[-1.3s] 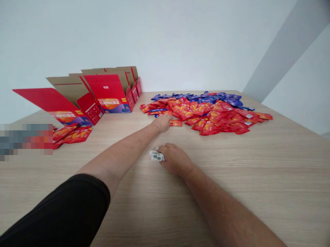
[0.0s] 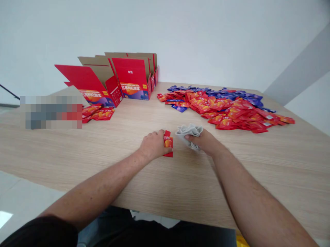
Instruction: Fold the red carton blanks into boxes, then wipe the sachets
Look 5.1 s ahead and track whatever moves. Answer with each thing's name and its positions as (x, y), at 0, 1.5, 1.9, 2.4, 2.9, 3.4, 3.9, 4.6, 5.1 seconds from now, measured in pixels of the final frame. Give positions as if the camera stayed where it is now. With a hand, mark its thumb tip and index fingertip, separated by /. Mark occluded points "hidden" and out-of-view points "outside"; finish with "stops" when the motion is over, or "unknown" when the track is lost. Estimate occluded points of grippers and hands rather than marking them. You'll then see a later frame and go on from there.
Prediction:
light grey wiping cloth: (189, 134) (167, 154) (175, 140) (171, 145) (174, 141) (177, 140) (175, 144) (166, 153) (174, 141)
red sachet: (168, 144) hidden (170, 138) (170, 133) (169, 142) (169, 148) (169, 149) (169, 142) (168, 151)
right hand: (183, 139)/(180, 134) (171, 147)/(168, 145) (171, 146)/(168, 145) (170, 150)/(166, 149) (173, 143)/(171, 141) (177, 139)/(176, 136) (176, 140)/(174, 137) (166, 154)/(165, 151) (171, 146)/(170, 144)

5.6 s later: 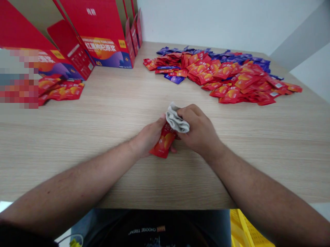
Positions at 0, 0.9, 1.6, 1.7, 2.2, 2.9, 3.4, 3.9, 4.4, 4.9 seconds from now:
light grey wiping cloth: (176, 119) (162, 138) (186, 108) (195, 104) (170, 132) (171, 122) (160, 137) (160, 138) (175, 121) (177, 119)
red sachet: (165, 139) (159, 125) (165, 142) (160, 139) (165, 137) (165, 132) (160, 119) (159, 118) (167, 134) (168, 138)
left hand: (165, 114)/(180, 125) (156, 109)/(165, 108) (171, 119)/(182, 127) (163, 114)/(179, 122) (171, 119)/(166, 119) (164, 112)/(174, 115) (153, 106)/(167, 107) (154, 105)/(166, 106) (170, 115)/(178, 117) (170, 117)/(179, 122)
right hand: (174, 121)/(174, 119) (160, 144)/(158, 141) (184, 110)/(184, 107) (186, 107)/(187, 105) (172, 129)/(169, 126) (165, 132)/(163, 129) (160, 141)/(157, 139) (161, 140)/(159, 137) (174, 120)/(174, 116) (177, 117)/(176, 113)

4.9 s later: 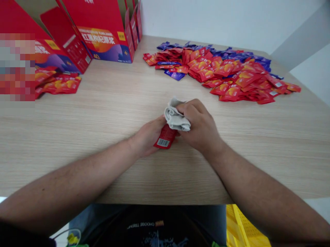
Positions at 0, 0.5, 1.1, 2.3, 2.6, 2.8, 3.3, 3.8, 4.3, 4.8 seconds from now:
light grey wiping cloth: (176, 116) (158, 137) (208, 97) (186, 106) (186, 112) (208, 118) (248, 106) (254, 103) (236, 98) (177, 117)
red sachet: hidden hidden hidden hidden hidden hidden (220, 81) (221, 82) (186, 108) (172, 125)
right hand: (177, 114)/(176, 109) (162, 136)/(159, 133) (200, 96)/(201, 95) (185, 107)/(184, 106) (190, 115)/(186, 112) (213, 120)/(207, 117) (247, 107)/(243, 103) (252, 104)/(250, 104) (230, 99)/(225, 97) (175, 122)/(172, 117)

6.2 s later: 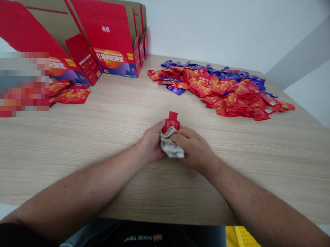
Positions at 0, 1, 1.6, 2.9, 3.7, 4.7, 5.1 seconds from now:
light grey wiping cloth: (171, 143) (203, 117) (174, 141) (188, 123) (201, 119) (189, 122) (188, 123)
red sachet: (172, 128) (172, 138) (175, 130) (177, 144) (78, 96) hidden hidden
left hand: (167, 120)/(180, 124) (175, 130)/(180, 126) (173, 125)/(182, 127) (177, 129)/(185, 134) (88, 99)/(79, 93) (165, 88)/(166, 84) (168, 81)/(167, 82)
right hand: (173, 145)/(169, 142) (198, 117)/(198, 115) (174, 141)/(170, 138) (187, 126)/(185, 123) (196, 120)/(198, 121) (192, 125)/(188, 122) (192, 127)/(187, 122)

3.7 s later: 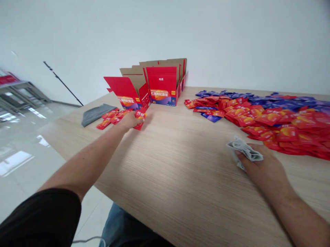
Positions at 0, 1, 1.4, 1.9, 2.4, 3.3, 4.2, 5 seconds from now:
light grey wiping cloth: (244, 151) (228, 151) (227, 152) (229, 150) (214, 162) (209, 171) (221, 160) (235, 154)
red sachet: hidden hidden (196, 101) (201, 125) (215, 160) (213, 153) (213, 160) (218, 167)
left hand: (145, 122)/(141, 118) (202, 115)/(202, 111) (204, 109)/(203, 110) (199, 124)/(197, 124) (218, 149)/(223, 155) (210, 149)/(219, 157) (210, 148)/(221, 153) (221, 153)/(229, 157)
right hand: (237, 150)/(240, 152) (232, 156)/(227, 151) (232, 157)/(226, 151) (231, 153)/(227, 148) (216, 164)/(211, 158) (213, 171)/(208, 167) (217, 166)/(212, 162) (229, 158)/(226, 153)

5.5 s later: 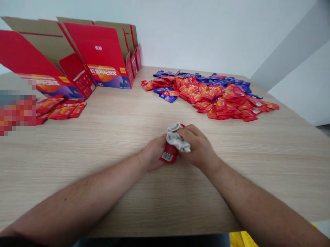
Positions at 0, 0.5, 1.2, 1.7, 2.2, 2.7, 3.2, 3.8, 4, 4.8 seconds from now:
light grey wiping cloth: (177, 139) (201, 122) (165, 154) (164, 157) (205, 118) (192, 126) (188, 129) (188, 125) (187, 125) (184, 125)
red sachet: (171, 150) (170, 141) (167, 135) (165, 135) (172, 150) (70, 113) hidden hidden hidden hidden
left hand: (172, 134)/(180, 137) (175, 137)/(173, 133) (164, 127)/(175, 127) (163, 125)/(172, 123) (179, 144)/(178, 141) (82, 111)/(75, 107) (7, 81)/outside (137, 112)/(140, 108) (158, 108)/(161, 104) (176, 94)/(174, 92)
right hand: (177, 139)/(173, 134) (191, 125)/(191, 124) (168, 151)/(164, 149) (167, 154)/(164, 151) (196, 120)/(196, 122) (186, 127)/(190, 131) (184, 129)/(186, 132) (186, 127)/(184, 125) (185, 126)/(183, 125) (182, 125)/(182, 125)

